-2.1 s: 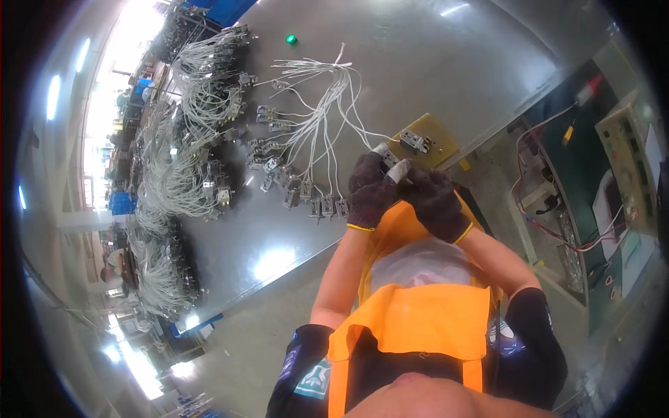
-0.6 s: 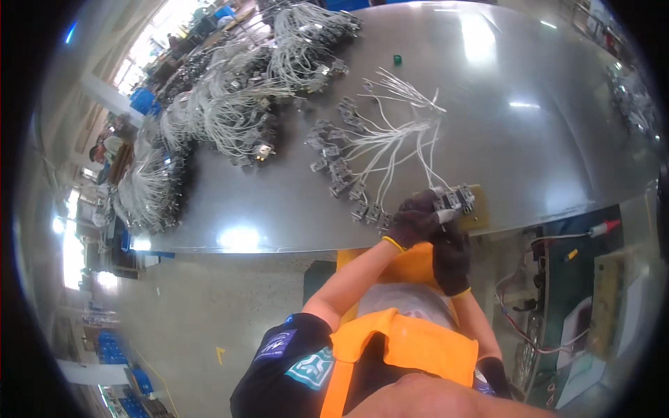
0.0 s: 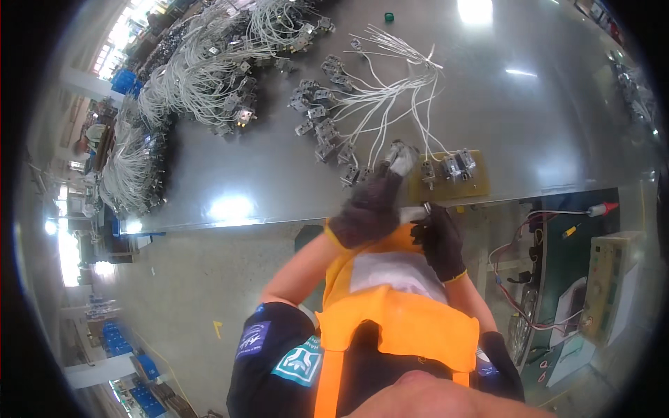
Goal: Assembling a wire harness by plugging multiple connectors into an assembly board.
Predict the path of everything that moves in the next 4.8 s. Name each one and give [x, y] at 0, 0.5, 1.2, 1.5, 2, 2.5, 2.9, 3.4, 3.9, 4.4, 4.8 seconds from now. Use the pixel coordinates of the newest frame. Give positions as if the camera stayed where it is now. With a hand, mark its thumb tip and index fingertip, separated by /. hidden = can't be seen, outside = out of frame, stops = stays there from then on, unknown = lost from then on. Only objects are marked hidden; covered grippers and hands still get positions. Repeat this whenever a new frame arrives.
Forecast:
small metal tool: [426, 208] [401, 197] hidden hidden hidden hidden hidden hidden hidden hidden hidden
left hand: [418, 206]/[407, 157] [380, 203]/[385, 176] [443, 179]/[431, 156] [445, 190]/[437, 160] [422, 185]/[426, 161] [418, 191]/[420, 160] [424, 193]/[427, 160] [419, 193]/[424, 161] [419, 190]/[425, 163] [436, 187]/[431, 159] [428, 192]/[430, 157]
right hand: [435, 210]/[424, 202] [414, 202]/[404, 193] [482, 160]/[478, 153] [453, 205]/[451, 195] [432, 200]/[433, 188] [421, 212]/[426, 194] [420, 213]/[426, 194] [421, 213]/[428, 195] [419, 212]/[425, 194] [440, 204]/[436, 196] [448, 207]/[435, 210]

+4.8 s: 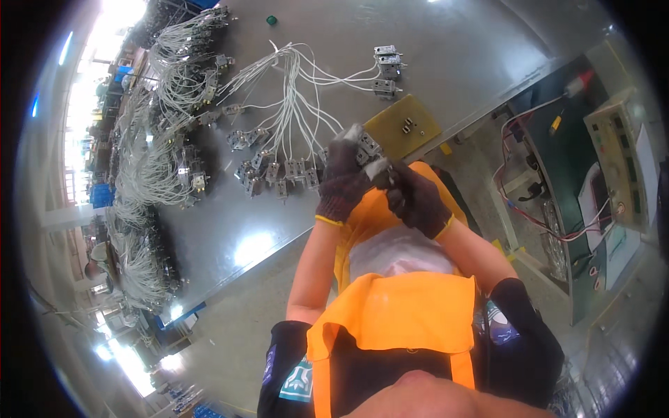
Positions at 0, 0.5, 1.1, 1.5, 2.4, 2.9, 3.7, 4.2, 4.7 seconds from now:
bundle of white wires with metal connectors: [293, 108] [295, 106] [300, 101] [299, 99] [295, 102] [297, 98] [298, 94] [293, 99] [300, 102]
small metal tool: hidden [406, 136] hidden hidden [408, 163] hidden hidden hidden hidden
left hand: [379, 162]/[360, 128] [371, 154]/[356, 129] [371, 145]/[362, 126] [383, 144]/[365, 126] [377, 152]/[356, 131] [383, 153]/[371, 128] [388, 146]/[370, 128] [374, 166]/[343, 131] [323, 166]/[317, 147]
right hand: [404, 167]/[391, 177] [420, 136]/[408, 134] [382, 174]/[377, 158] [394, 170]/[387, 166] [414, 167]/[408, 156] [394, 176]/[388, 161] [392, 173]/[387, 173] [390, 187]/[383, 177] [356, 182]/[351, 180]

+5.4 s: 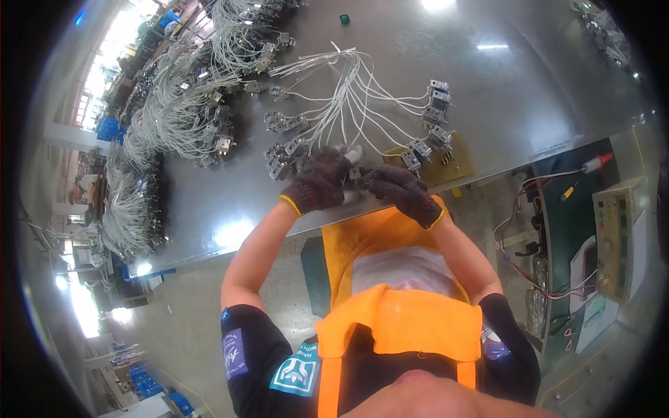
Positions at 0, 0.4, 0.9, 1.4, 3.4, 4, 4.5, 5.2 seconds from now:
bundle of white wires with metal connectors: [345, 104] [345, 104] [363, 112] [374, 109] [379, 103] [374, 106] [344, 115] [354, 109]
small metal tool: hidden hidden hidden [435, 186] hidden hidden hidden [445, 161]
left hand: [349, 183]/[355, 149] [356, 182]/[359, 158] [393, 177]/[386, 152] [408, 181]/[401, 151] [381, 180]/[383, 140] [382, 170]/[378, 143] [352, 183]/[352, 161] [400, 176]/[395, 148]
right hand: [371, 187]/[361, 183] [413, 180]/[405, 169] [468, 142]/[460, 138] [446, 186]/[436, 182] [410, 185]/[402, 185] [409, 158]/[410, 150] [372, 171]/[372, 159] [457, 160]/[444, 159]

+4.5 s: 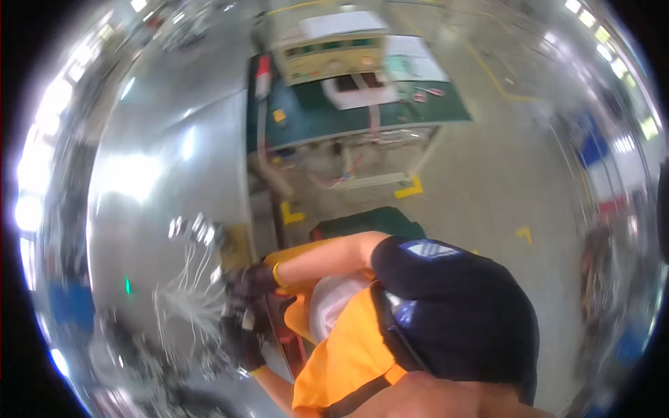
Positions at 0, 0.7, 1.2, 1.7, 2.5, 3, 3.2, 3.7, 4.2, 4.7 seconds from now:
bundle of white wires with metal connectors: [190, 308] [182, 301] [182, 298] [184, 302] [183, 301] [180, 292] stops
left hand: [247, 317]/[230, 312] [237, 280]/[216, 278] [242, 273]/[220, 271] [242, 264]/[224, 266] [243, 272]/[224, 274] [242, 268]/[217, 269] [241, 272]/[221, 272] [237, 263]/[222, 267] [235, 273]/[218, 271] [239, 262]/[219, 263]
right hand: [243, 297]/[234, 294] [228, 228]/[228, 238] [257, 271]/[252, 271] [253, 267]/[248, 270] [235, 238]/[230, 245] [265, 260]/[261, 261] [267, 267]/[258, 266] [249, 272]/[245, 274] [250, 261]/[241, 261] [256, 251]/[247, 249]

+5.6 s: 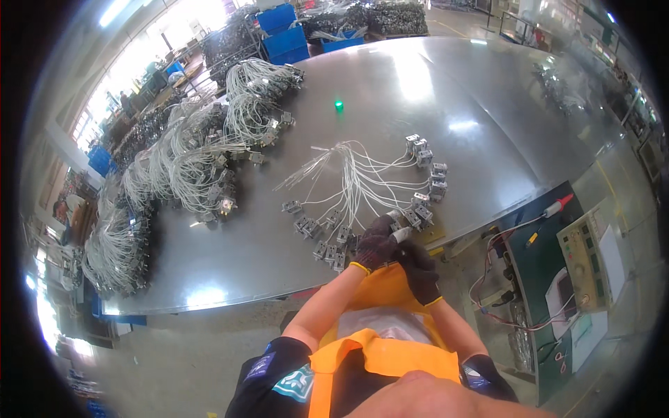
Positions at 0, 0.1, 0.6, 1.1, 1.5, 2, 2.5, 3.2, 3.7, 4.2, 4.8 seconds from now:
bundle of white wires with metal connectors: [355, 186] [355, 185] [355, 185] [357, 179] [365, 181] [363, 177] [359, 179] [359, 173] [358, 173] [355, 166] [372, 162]
left hand: [406, 234]/[397, 215] [405, 233]/[396, 213] [389, 271]/[379, 236] [375, 245]/[369, 228] [384, 240]/[378, 224] [380, 229]/[374, 213] [376, 234]/[373, 217] [404, 234]/[397, 220] [370, 225]/[372, 212] [321, 232]/[318, 217] [378, 223]/[373, 174]
right hand: [400, 255]/[398, 251] [400, 251]/[398, 253] [399, 259]/[394, 251] [409, 209]/[403, 203] [409, 236]/[407, 232] [413, 255]/[405, 254] [395, 258]/[392, 248] [405, 252]/[398, 251] [385, 217]/[382, 209] [401, 193]/[399, 189] [409, 194]/[407, 188]

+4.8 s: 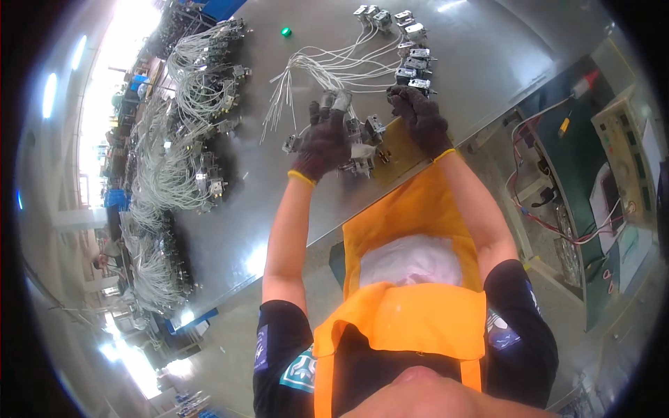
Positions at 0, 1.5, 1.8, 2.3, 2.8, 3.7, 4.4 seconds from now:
bundle of white wires with metal connectors: [334, 78] [328, 98] [322, 110] [331, 115] [334, 116] [328, 111] [326, 116]
small metal tool: hidden hidden hidden [440, 129] [414, 181] hidden hidden
left hand: [369, 144]/[341, 91] [367, 133]/[361, 115] [377, 161]/[365, 135] [377, 164]/[368, 136] [378, 163]/[366, 136] [386, 160]/[375, 135] [397, 155]/[381, 137]
right hand: [396, 99]/[392, 93] [338, 206]/[332, 198] [393, 163]/[386, 165] [453, 128]/[441, 127] [419, 183]/[413, 176] [402, 174]/[397, 159] [401, 175]/[395, 166]

